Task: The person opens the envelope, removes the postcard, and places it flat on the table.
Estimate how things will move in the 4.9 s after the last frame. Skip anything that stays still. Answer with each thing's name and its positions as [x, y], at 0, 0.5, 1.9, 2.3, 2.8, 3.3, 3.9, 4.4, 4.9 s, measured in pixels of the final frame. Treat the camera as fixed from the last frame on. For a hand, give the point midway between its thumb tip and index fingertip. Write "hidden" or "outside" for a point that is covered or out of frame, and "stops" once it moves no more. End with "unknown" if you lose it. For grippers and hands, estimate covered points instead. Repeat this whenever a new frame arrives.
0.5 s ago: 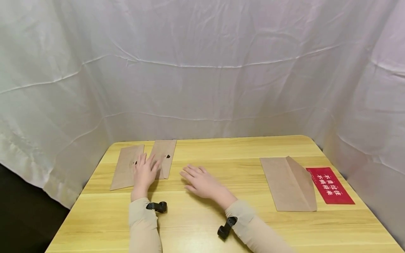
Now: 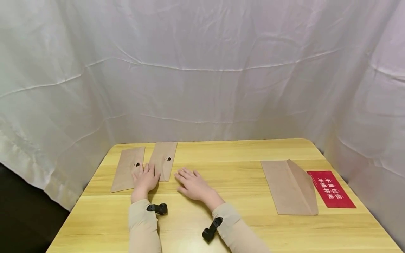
brown paper envelope: [161, 161] [169, 162] [193, 172] [198, 177] [205, 184] [212, 187] stops
left hand: [158, 168] [166, 169] [190, 176] [195, 183] [202, 192] [208, 196] [210, 195] unknown

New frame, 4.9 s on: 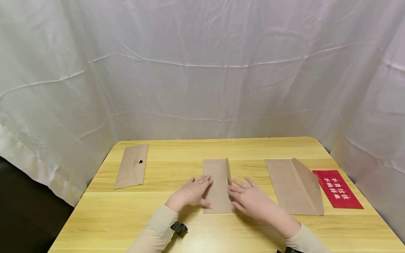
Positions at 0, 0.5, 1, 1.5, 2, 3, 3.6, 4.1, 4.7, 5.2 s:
left hand: [214, 193] [213, 194] [213, 193] [221, 197] [232, 205] [234, 205] [232, 207] stops
right hand: [231, 197] [240, 193] [237, 187] stops

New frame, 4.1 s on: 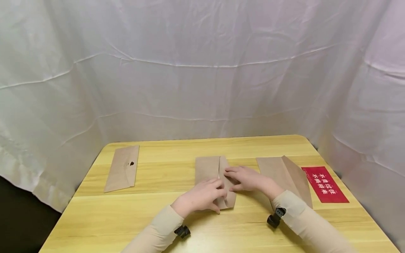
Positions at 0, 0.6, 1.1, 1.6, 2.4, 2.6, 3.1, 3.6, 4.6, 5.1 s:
white postcard with dark text: hidden hidden [218, 171] [223, 177] [228, 181] [228, 180] [229, 180] [229, 180] [241, 181] [248, 182]
right hand: [228, 181] [223, 180] [221, 181] [227, 180] [234, 180] [230, 176] [226, 166] [226, 166] [241, 167] [248, 167]

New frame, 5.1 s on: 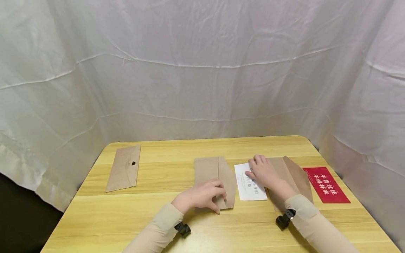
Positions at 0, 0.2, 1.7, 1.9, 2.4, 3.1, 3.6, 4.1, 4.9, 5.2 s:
left hand: [223, 207] [223, 207] [222, 204] [221, 200] [207, 186] [171, 177] [148, 169] [127, 169] [123, 180] [125, 184]
right hand: [249, 167] [250, 168] [245, 167] [244, 166] [233, 164] [212, 173] [190, 181] [171, 189] [149, 192] [145, 193]

